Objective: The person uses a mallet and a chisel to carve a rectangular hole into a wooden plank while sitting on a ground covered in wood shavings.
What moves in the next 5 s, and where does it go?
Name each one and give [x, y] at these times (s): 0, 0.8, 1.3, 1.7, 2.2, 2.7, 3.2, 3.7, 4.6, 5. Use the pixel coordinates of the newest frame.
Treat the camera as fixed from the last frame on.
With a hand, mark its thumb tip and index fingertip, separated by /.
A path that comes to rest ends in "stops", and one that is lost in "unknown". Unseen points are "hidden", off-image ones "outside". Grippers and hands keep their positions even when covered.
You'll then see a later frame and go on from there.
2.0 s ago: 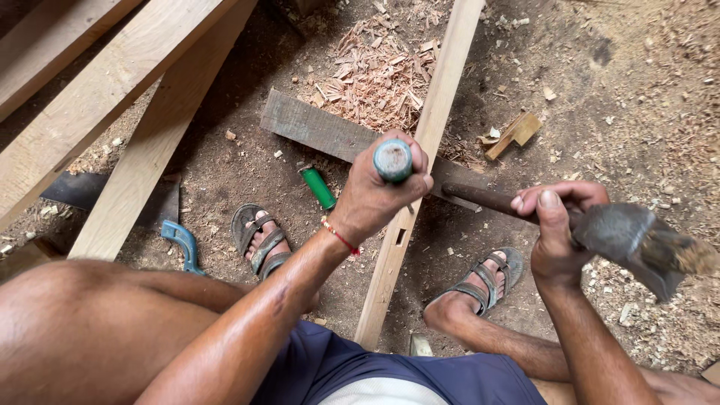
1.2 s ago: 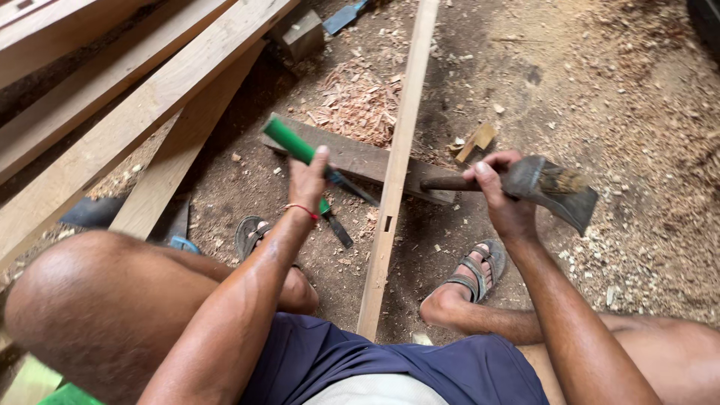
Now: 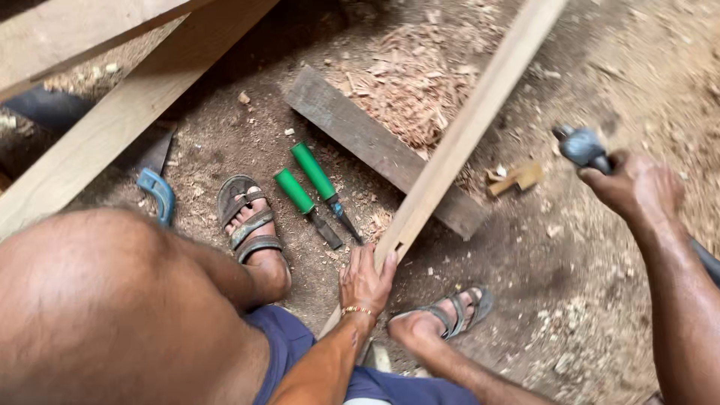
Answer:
metal-headed hammer with wooden handle: [613, 174] [591, 163] [581, 158] [579, 155] [582, 150] [585, 149] [573, 147] [579, 140] stops
long pale plank with rectangular holes: [409, 225] [428, 225] [424, 222] [424, 216] [424, 213] [429, 211] [424, 210] stops
left hand: [392, 254]/[374, 245] [422, 264]/[398, 242] [427, 253]/[400, 244] [429, 250]/[402, 240] [430, 246]/[403, 234] [431, 245]/[407, 238] [427, 246]/[404, 242] [430, 240]/[403, 231] stops
right hand: [583, 177]/[606, 163] [576, 171]/[606, 159] [566, 168]/[602, 158] [571, 166]/[602, 150] [573, 163]/[603, 151] [577, 167]/[596, 161] [564, 159]/[584, 153] [566, 160]/[584, 152] [571, 159]/[585, 156] [569, 152]/[582, 150]

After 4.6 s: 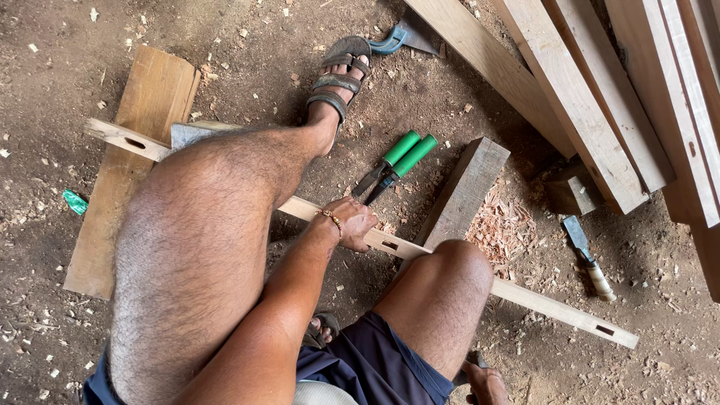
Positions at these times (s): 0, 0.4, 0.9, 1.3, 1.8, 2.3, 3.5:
metal-headed hammer with wooden handle: [474, 362] [478, 362] [491, 363] [485, 371] hidden hidden hidden
long pale plank with rectangular holes: [384, 241] [385, 243] [391, 246] [386, 248] [363, 244] [365, 241] [365, 255]
left hand: [363, 250]/[361, 227] [365, 252]/[365, 226] [371, 253]/[367, 230] [367, 256]/[369, 227] [373, 219]/[355, 228] [364, 234]/[346, 225] [334, 253]/[348, 230]
right hand: [461, 362]/[466, 373] [467, 358]/[470, 369] [474, 355]/[478, 368] [472, 369]/[478, 382] [456, 365]/[468, 375] [459, 366]/[468, 380] [468, 363]/[476, 374]

